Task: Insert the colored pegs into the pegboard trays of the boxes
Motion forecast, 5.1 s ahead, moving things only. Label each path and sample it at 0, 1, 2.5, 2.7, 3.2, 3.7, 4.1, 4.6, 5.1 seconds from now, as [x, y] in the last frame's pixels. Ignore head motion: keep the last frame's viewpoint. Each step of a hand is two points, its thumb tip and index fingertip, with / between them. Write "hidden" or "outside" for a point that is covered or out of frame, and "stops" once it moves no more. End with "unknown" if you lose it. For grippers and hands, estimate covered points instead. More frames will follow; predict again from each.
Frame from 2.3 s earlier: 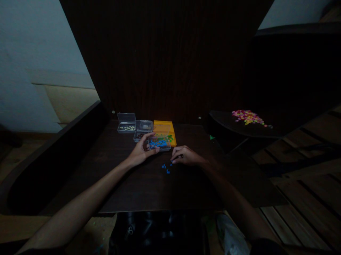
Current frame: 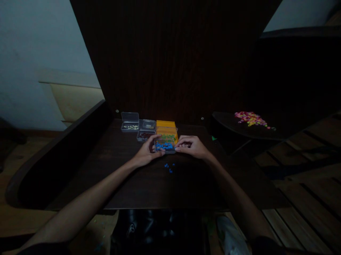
small blue peg: [174, 164] [174, 164] [174, 164] [174, 164] [174, 164] [174, 164] [173, 163] [168, 150] hidden
right hand: [175, 150]/[175, 149] [165, 147]/[167, 147] [174, 148]/[166, 147] [174, 147]/[166, 146] [174, 147]/[166, 144] [177, 164]/[173, 160] [174, 165]/[172, 164] [169, 152]/[167, 151] [167, 154]/[163, 152]

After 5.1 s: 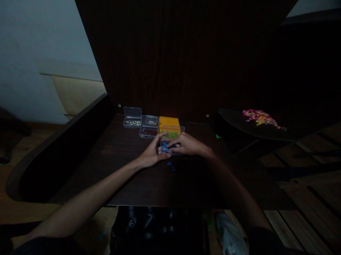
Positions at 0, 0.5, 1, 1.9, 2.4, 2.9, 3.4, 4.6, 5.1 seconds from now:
small blue peg: [168, 164] [168, 164] [168, 164] [168, 164] [168, 164] [168, 164] [169, 164] [168, 150] hidden
left hand: [171, 157]/[168, 134] [168, 152]/[164, 131] [168, 151]/[163, 130] [168, 151]/[163, 130] [168, 152]/[163, 131] [168, 151]/[163, 130] [168, 150]/[163, 130] [171, 157]/[170, 136] [171, 157]/[169, 136]
right hand: [170, 151]/[166, 150] [173, 162]/[170, 162] [172, 164]/[169, 163] [174, 161]/[170, 161] [172, 162]/[170, 161] [174, 163]/[171, 163] [170, 165]/[168, 165] [169, 151]/[166, 151] [171, 152]/[168, 151]

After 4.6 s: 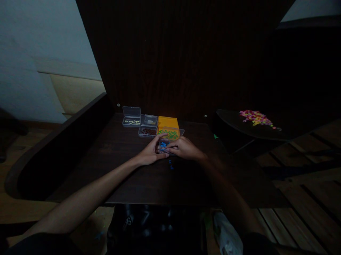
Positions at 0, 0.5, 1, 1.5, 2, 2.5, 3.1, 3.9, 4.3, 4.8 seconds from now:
left hand: [170, 156]/[168, 135] [169, 156]/[168, 135] [170, 157]/[169, 136] [170, 157]/[170, 136] [171, 158]/[170, 137] [170, 155]/[168, 135] [167, 151]/[164, 132] stops
right hand: [168, 150]/[165, 150] [169, 151]/[167, 150] [168, 153]/[165, 151] [169, 151]/[168, 150] [170, 155]/[169, 153] [169, 152]/[170, 150] [171, 163]/[169, 161] stops

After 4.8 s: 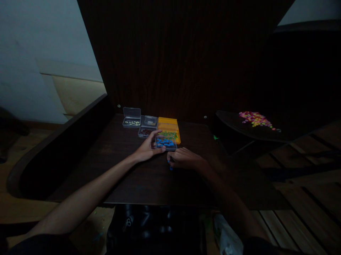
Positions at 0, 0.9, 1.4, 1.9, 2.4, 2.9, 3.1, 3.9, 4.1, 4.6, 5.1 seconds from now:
clear hinged box of blue pegs: [166, 143] [165, 142] [165, 142] [166, 143] [169, 147] [170, 149] [170, 149] [166, 143] stops
small blue peg: [170, 163] [169, 163] [169, 163] [169, 163] [169, 150] [168, 153] [168, 153] hidden hidden hidden hidden
left hand: [166, 151]/[163, 132] [166, 149]/[162, 131] [166, 150]/[162, 132] [166, 150]/[162, 132] [168, 156]/[167, 136] [169, 158]/[169, 138] [169, 159]/[169, 138] [166, 152]/[164, 133] stops
right hand: [171, 165]/[169, 162] [171, 164]/[170, 163] [170, 164]/[167, 164] [170, 164]/[167, 164] [170, 151]/[168, 151] [171, 156]/[167, 155] [171, 156]/[167, 154] [172, 167]/[169, 167] [172, 167]/[169, 168] [173, 169]/[171, 168] [176, 171]/[173, 168]

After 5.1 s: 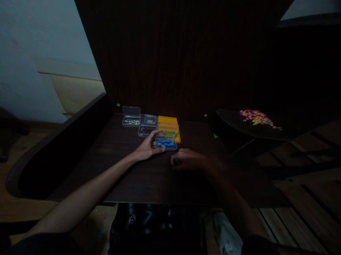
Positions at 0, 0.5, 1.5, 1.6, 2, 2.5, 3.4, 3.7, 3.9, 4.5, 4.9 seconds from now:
small blue peg: [173, 167] [173, 167] [173, 168] [173, 168] [173, 167] [176, 156] [172, 152] hidden hidden hidden hidden
right hand: [176, 170]/[173, 167] [177, 173]/[175, 169] [173, 169]/[175, 167] [173, 168]/[175, 167] [174, 167]/[174, 167] [176, 157]/[177, 156] [173, 155]/[171, 154] [174, 154]/[172, 153] [174, 155]/[173, 155] [180, 144]/[181, 145] [181, 135]/[180, 135]

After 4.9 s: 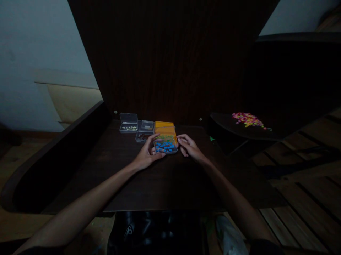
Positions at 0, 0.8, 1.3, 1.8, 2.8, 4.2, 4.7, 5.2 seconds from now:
left hand: [165, 156]/[161, 136] [166, 158]/[161, 136] [165, 156]/[155, 131] [165, 156]/[159, 134] [165, 156]/[160, 140] [165, 154]/[160, 140] [164, 151]/[158, 134] [163, 147]/[160, 140]
right hand: [178, 140]/[177, 139] [176, 143]/[173, 141] [177, 142]/[174, 140] [177, 141]/[175, 141] [180, 139]/[174, 141] [175, 145]/[172, 144] [174, 146]/[173, 141] [173, 147]/[172, 142]

